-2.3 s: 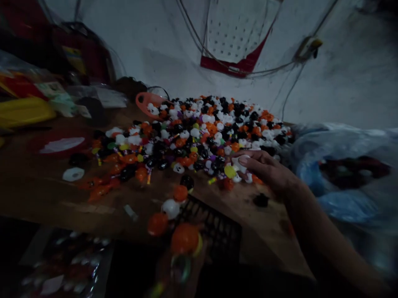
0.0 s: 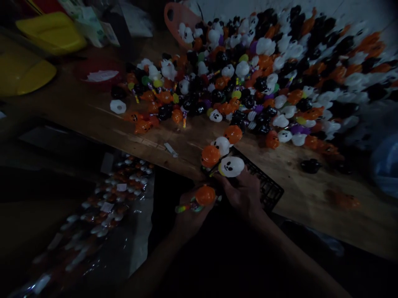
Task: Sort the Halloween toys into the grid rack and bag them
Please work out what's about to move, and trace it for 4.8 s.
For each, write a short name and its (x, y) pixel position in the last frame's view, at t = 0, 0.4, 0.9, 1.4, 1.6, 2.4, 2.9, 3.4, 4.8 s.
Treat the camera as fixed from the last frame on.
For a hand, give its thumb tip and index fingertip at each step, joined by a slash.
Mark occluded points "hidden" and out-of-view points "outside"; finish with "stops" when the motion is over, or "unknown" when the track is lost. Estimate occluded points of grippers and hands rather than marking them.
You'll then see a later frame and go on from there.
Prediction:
white ghost toy with yellow collar: (231, 166) (236, 165) (232, 166) (243, 162) (235, 163) (231, 172) (231, 170) (229, 169) (225, 166)
orange pumpkin toy with yellow collar: (205, 195) (204, 187) (199, 194) (206, 196) (206, 196) (183, 188) (199, 186) (196, 173) (258, 160)
orange pumpkin toy with green collar: (196, 206) (196, 200) (190, 204) (196, 205) (194, 205) (179, 210) (192, 202) (187, 189) (187, 201)
left hand: (214, 197)/(214, 193) (215, 193)/(214, 192) (212, 196)/(214, 194) (214, 198)/(218, 193) (213, 198)/(216, 195) (208, 187)/(207, 178) (215, 190)/(213, 189) (210, 180)/(208, 179) (226, 201)/(210, 179)
right hand: (219, 174)/(219, 173) (221, 172)/(222, 167) (222, 174)/(221, 171) (223, 172)/(224, 170) (221, 174)/(222, 172) (225, 180)/(221, 183) (221, 177)/(221, 181) (218, 178)/(216, 181) (288, 169)/(270, 160)

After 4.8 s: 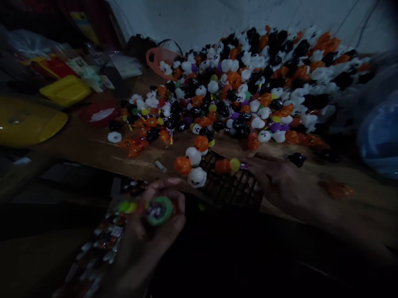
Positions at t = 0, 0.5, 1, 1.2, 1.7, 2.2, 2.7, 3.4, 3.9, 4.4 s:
orange pumpkin toy with green collar: (159, 211) (189, 182) (211, 162) (213, 162) (220, 146) (209, 160) (207, 157) (215, 161) (213, 170) (213, 173)
right hand: (250, 169)/(238, 164) (207, 167)/(199, 164) (224, 167)/(217, 174) (232, 171)/(225, 153) (232, 161)/(228, 160) (213, 167)/(209, 166) (206, 170)/(202, 164) (211, 171)/(212, 172) (210, 176)/(210, 180) (212, 179)/(205, 181)

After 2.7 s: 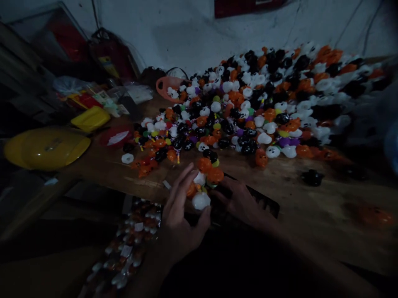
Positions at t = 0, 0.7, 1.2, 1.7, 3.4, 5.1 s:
white ghost toy with yellow collar: (201, 201) (202, 199) (208, 204) (209, 200) (202, 208) (202, 208)
orange pumpkin toy with green collar: (215, 175) (222, 178) (220, 189) (220, 191) (200, 192) (200, 192)
black round-headed stick toy: hidden hidden hidden hidden (231, 115) (274, 161)
left hand: (205, 205)/(197, 173) (206, 205)/(199, 173) (221, 204)/(209, 162) (223, 190)/(209, 155) (175, 155)/(172, 151) (214, 167)/(216, 175)
right hand: (213, 192)/(209, 184) (218, 192)/(219, 193) (218, 198)/(218, 202) (220, 201)/(213, 203) (236, 111)/(233, 117) (245, 177)/(242, 179)

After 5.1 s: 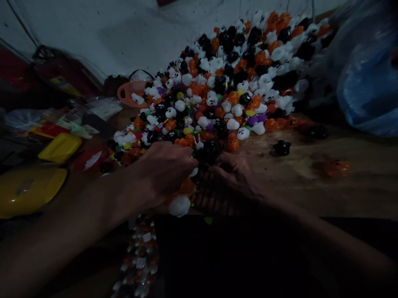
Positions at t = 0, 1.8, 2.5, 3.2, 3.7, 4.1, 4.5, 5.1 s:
black round-headed stick toy: (211, 151) (184, 171) hidden hidden (178, 174) stops
black toy with white collar: hidden hidden hidden hidden (198, 152) (202, 150) (212, 165) (189, 157)
left hand: (178, 167)/(185, 174) (168, 179)/(170, 183) (185, 178)/(181, 163) (193, 165)/(199, 156) (143, 138)/(152, 124) (186, 175)/(189, 160) (176, 180)/(185, 171) unknown
right hand: (214, 167)/(213, 169) (187, 181)/(188, 185) unknown

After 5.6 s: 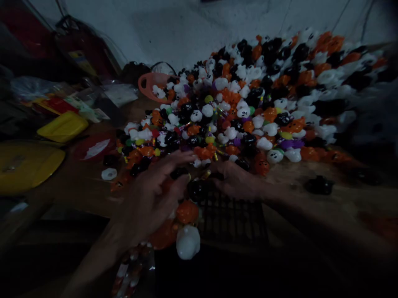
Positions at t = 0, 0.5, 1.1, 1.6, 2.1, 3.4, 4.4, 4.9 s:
small orange toy with yellow collar: hidden hidden hidden hidden hidden hidden (219, 180) (203, 177)
left hand: (190, 179)/(196, 160) (190, 175)/(190, 189) (184, 184)/(199, 175) (185, 178)/(198, 180) (186, 174)/(197, 172) (192, 194)/(197, 186) stops
right hand: (213, 181)/(203, 185) (211, 172)/(200, 176) (206, 113)/(205, 119) (183, 129)/(184, 133) (201, 128)/(199, 128) unknown

